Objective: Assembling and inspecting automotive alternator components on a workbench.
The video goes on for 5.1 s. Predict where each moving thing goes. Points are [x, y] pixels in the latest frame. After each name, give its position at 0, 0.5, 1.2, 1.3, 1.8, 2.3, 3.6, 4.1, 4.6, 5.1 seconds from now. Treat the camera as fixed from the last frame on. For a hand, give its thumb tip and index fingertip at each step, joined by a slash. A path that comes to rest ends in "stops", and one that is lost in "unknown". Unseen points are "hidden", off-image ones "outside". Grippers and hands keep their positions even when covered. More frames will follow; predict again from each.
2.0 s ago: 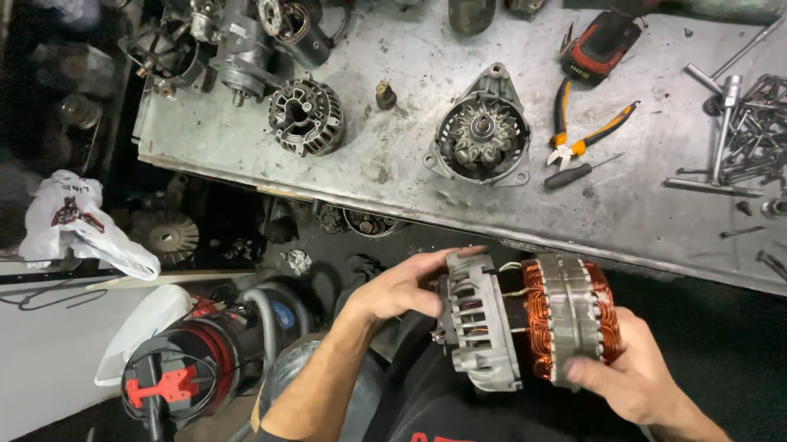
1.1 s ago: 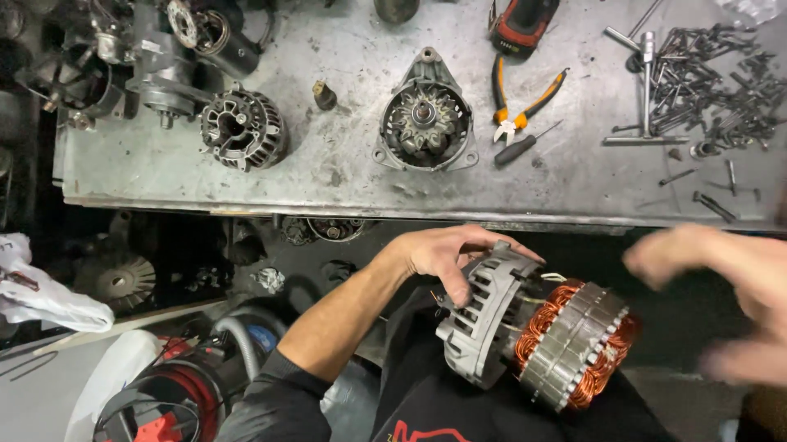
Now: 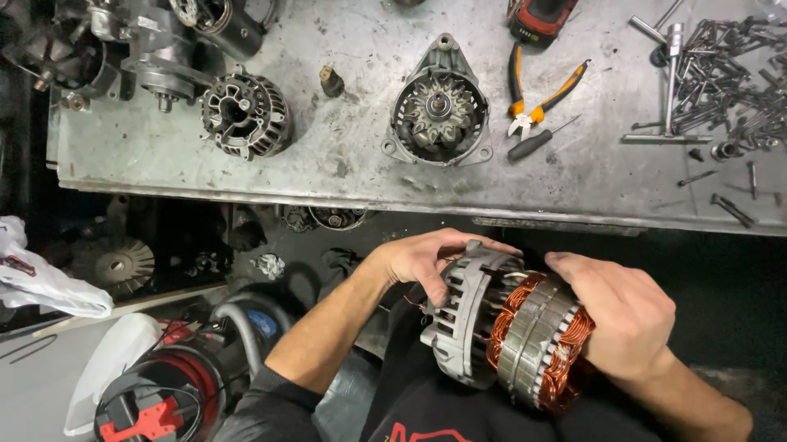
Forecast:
silver slotted alternator rear housing: [467, 314] [462, 315] [457, 311] [456, 311] [453, 317] [490, 317] [468, 316] [448, 316] [451, 318] [433, 319]
stator ring with copper windings: [540, 340] [532, 335] [535, 323] [536, 328] [522, 346] [565, 326] [530, 313] [508, 312] [517, 309] [491, 318]
left hand: [438, 310]/[515, 255] [430, 311]/[512, 257] [425, 306]/[503, 248] [424, 307]/[503, 247] [416, 314]/[506, 256] [474, 319]/[515, 246] [419, 282]/[435, 276] [436, 339]/[467, 257] [437, 344]/[471, 258] [419, 354]/[461, 265]
right hand: [556, 291]/[556, 262] [547, 281]/[548, 264] [557, 304]/[547, 248] [564, 302]/[561, 274] [568, 324]/[544, 285] [550, 329]/[522, 236] [513, 301]/[485, 255] [493, 297]/[482, 250] [555, 382]/[535, 234] [502, 382]/[495, 251]

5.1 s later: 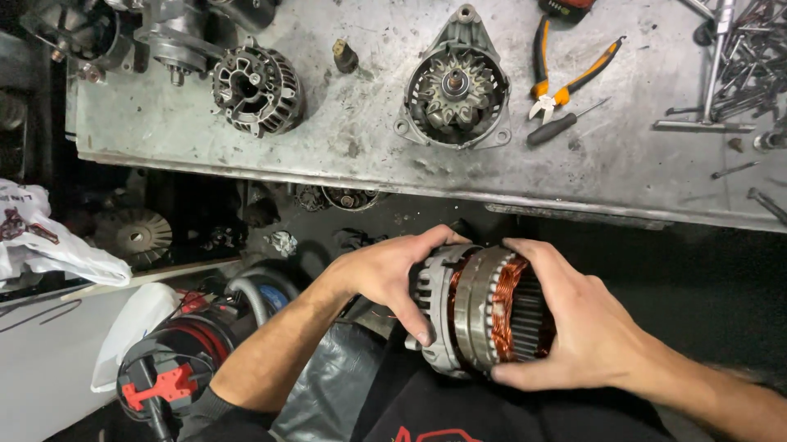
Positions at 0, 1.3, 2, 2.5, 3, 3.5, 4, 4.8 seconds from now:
silver slotted alternator rear housing: [438, 307] [415, 307] [440, 329] [468, 324] [445, 310] [444, 309] [447, 299] [455, 301]
stator ring with copper windings: [498, 309] [485, 309] [508, 344] [552, 331] [509, 311] [509, 309] [513, 305] [529, 305]
left hand: [422, 342]/[470, 253] [396, 335]/[456, 249] [414, 260]/[427, 257] [427, 264]/[439, 258] [407, 248]/[413, 248] [414, 251]/[420, 245] [428, 236]/[438, 235] [416, 231]/[429, 238]
right hand: [506, 375]/[506, 240] [489, 277]/[481, 248] [525, 307]/[490, 255] [531, 302]/[510, 247] [494, 276]/[501, 233] [490, 271]/[500, 241] [501, 264]/[511, 234] [516, 252]/[522, 222]

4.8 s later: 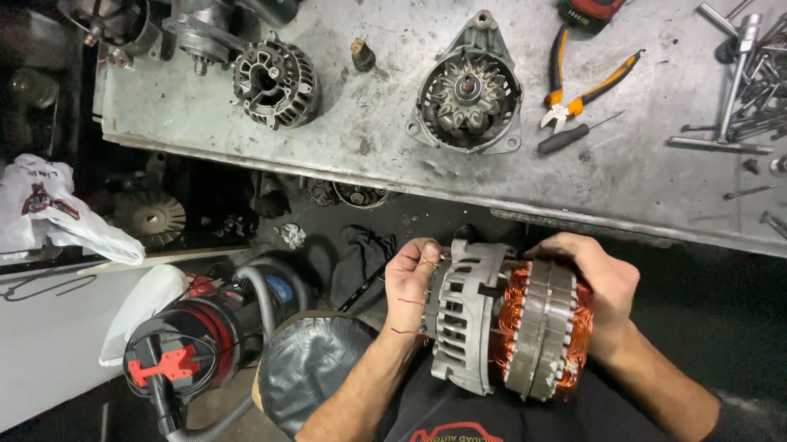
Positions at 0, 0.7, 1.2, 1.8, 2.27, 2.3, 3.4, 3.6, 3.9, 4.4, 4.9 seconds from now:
silver slotted alternator rear housing: [467, 317] [467, 324] [477, 324] [465, 325] [468, 332] [468, 333] [468, 319] [467, 321] [457, 320] [462, 318] [469, 314]
stator ring with copper windings: [544, 329] [548, 336] [558, 348] [555, 357] [556, 362] [556, 364] [543, 350] [540, 352] [526, 346] [531, 344] [536, 340]
left hand: [431, 244]/[443, 251] [433, 252]/[443, 254] [437, 246]/[451, 256] [427, 249]/[443, 253] [425, 251]/[438, 263] [424, 250]/[436, 262] [439, 249]/[448, 246] [438, 255]/[444, 260] [430, 264]/[431, 266] [427, 255]/[432, 266] [428, 252]/[433, 263]
right hand: [533, 274]/[540, 244] [538, 301]/[526, 261] [548, 267]/[542, 268] [536, 292]/[559, 286] [535, 296]/[517, 281] [535, 298]/[516, 285] [543, 306]/[523, 280] [539, 311]/[516, 286] [521, 313]/[507, 273] [501, 336]/[502, 272] [509, 318]/[506, 267]

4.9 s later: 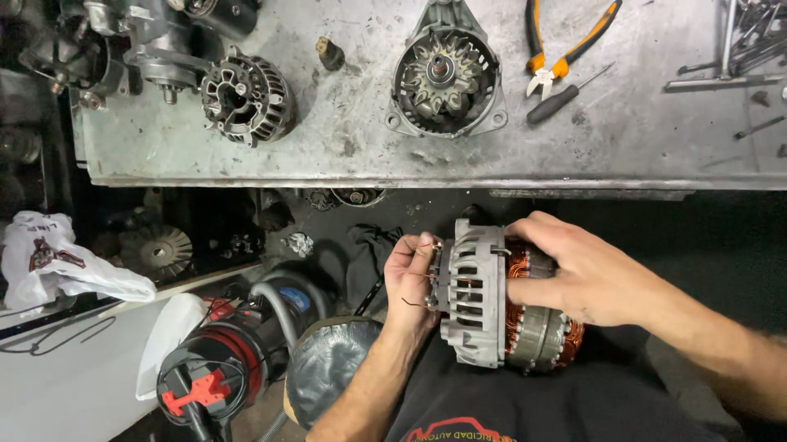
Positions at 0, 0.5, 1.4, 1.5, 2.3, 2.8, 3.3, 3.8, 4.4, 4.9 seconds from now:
silver slotted alternator rear housing: [473, 293] [477, 296] [449, 301] [449, 301] [429, 299] [438, 297] [435, 295] [437, 303] [421, 289] [431, 297]
stator ring with copper windings: [541, 312] [547, 315] [510, 312] [507, 313] [497, 291] [506, 293] [500, 297] [500, 311] [468, 285] [481, 290]
left hand: [424, 237]/[431, 248] [428, 309]/[432, 265] [439, 327]/[469, 239] [432, 331]/[473, 238] [410, 319]/[449, 244] [429, 330]/[457, 241] [419, 330]/[459, 236] [418, 330]/[467, 247] [409, 318]/[452, 236] [422, 329]/[459, 240]
right hand: [511, 293]/[503, 242] [519, 326]/[514, 252] [502, 296]/[498, 248] [492, 277]/[500, 249] [494, 273]/[505, 255] [513, 260]/[514, 233] [513, 314]/[512, 311] [502, 339]/[495, 331] [462, 344]/[472, 213] [469, 347]/[494, 222]

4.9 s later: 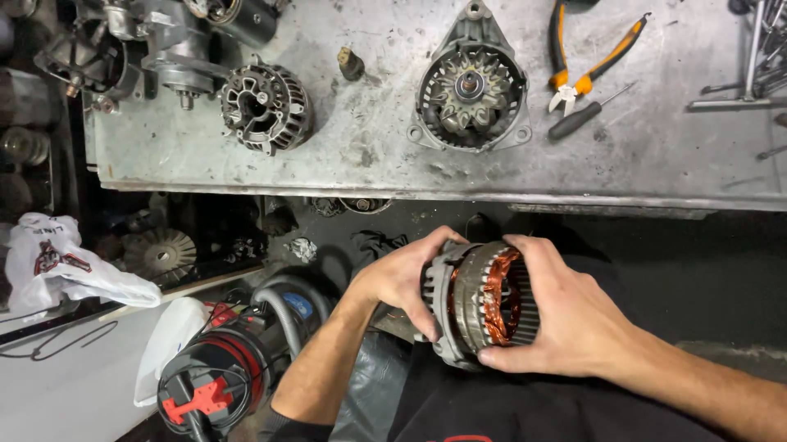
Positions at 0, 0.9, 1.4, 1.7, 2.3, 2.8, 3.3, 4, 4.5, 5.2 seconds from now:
silver slotted alternator rear housing: [443, 304] [445, 305] [481, 292] [510, 297] [517, 303] [521, 305] [545, 307] [557, 289] [549, 275] [555, 279]
stator ring with copper windings: [494, 298] [494, 302] [540, 276] [567, 296] [569, 299] [576, 298] [592, 287] [610, 276] [605, 268] [606, 275]
left hand: [434, 337]/[470, 248] [441, 345]/[465, 250] [492, 339]/[481, 221] [518, 352]/[517, 235] [524, 357]/[519, 241] [526, 358]/[514, 244] [537, 355]/[515, 247] [496, 321]/[502, 290] [513, 268]/[510, 259] [566, 331]/[580, 331]
right hand: [483, 355]/[506, 230] [494, 355]/[495, 235] [538, 345]/[570, 180] [558, 353]/[587, 229] [553, 351]/[583, 228] [571, 353]/[579, 232] [600, 340]/[570, 230] [628, 305]/[563, 224] [620, 286]/[552, 242] [615, 252]/[569, 238]

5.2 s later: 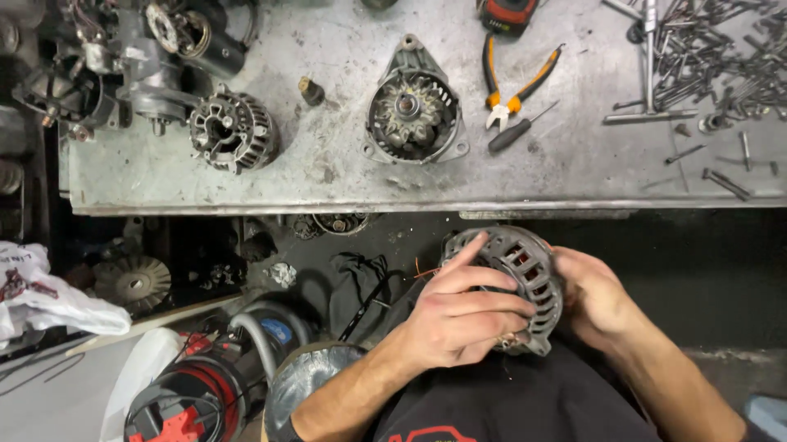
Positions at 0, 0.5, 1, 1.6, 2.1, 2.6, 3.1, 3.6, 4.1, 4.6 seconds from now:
silver slotted alternator rear housing: [507, 285] [500, 278] [523, 272] [532, 282] [518, 275] [521, 281] [520, 288] [522, 285] stops
stator ring with copper windings: [556, 282] [513, 228] [480, 259] [503, 257] [497, 251] [476, 272] [476, 277] [479, 269] [477, 271] [472, 270]
left hand: [511, 327]/[520, 325] [413, 205]/[434, 201] [475, 234]/[495, 235] [481, 241]/[502, 253] [475, 232]/[497, 244] [485, 259]/[498, 255] [492, 276]/[497, 265] [520, 314]/[510, 261] [496, 307]/[513, 273] [495, 320]/[511, 277]
right hand: [560, 260]/[524, 252] [573, 246]/[522, 239] [606, 275]/[602, 198] [530, 324]/[537, 213] [516, 329]/[536, 215] [584, 308]/[573, 275] [580, 315]/[567, 300] [585, 327]/[573, 311] [569, 314]/[578, 303] [558, 306]/[581, 302]

